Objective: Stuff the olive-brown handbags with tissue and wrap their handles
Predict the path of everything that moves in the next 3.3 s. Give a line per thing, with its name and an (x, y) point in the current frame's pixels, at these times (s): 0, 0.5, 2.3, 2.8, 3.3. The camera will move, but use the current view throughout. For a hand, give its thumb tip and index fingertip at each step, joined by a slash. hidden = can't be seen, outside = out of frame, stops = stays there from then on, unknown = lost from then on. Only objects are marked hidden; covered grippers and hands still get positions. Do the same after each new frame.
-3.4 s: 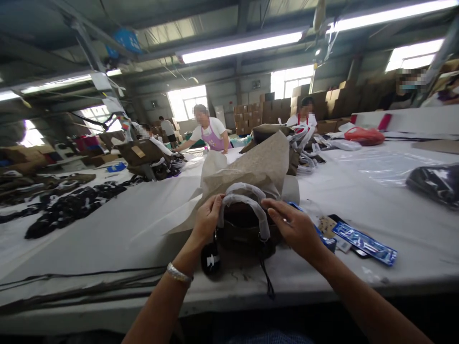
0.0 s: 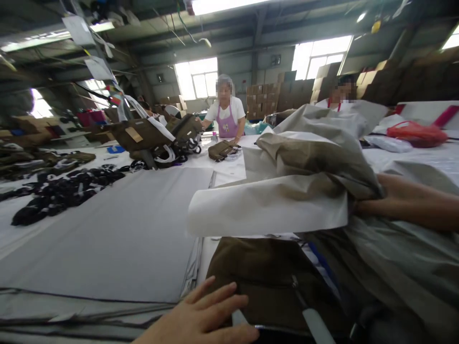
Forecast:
olive-brown handbag with wrapped handles: (269, 287) outside hidden hidden hidden
large grey tissue paper sheet: (326, 182) (341, 194) (358, 225) (348, 224) outside
left hand: outside/(256, 339) (267, 243)/(265, 259) unknown
right hand: (343, 209)/(336, 198) (325, 268)/(321, 214) (306, 215)/(299, 192) (298, 216)/(293, 197) (407, 196)/(405, 160)

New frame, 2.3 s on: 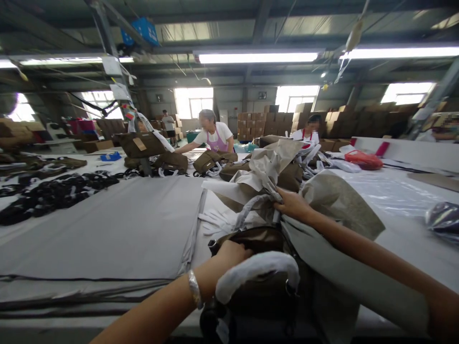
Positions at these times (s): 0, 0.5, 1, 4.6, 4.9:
large grey tissue paper sheet: (301, 203) (297, 204) (321, 166) (248, 225) (262, 243)
right hand: (275, 203)/(271, 188) (270, 205)/(267, 192) (308, 175)/(313, 161) (262, 244)/(255, 214) (255, 276)/(244, 214)

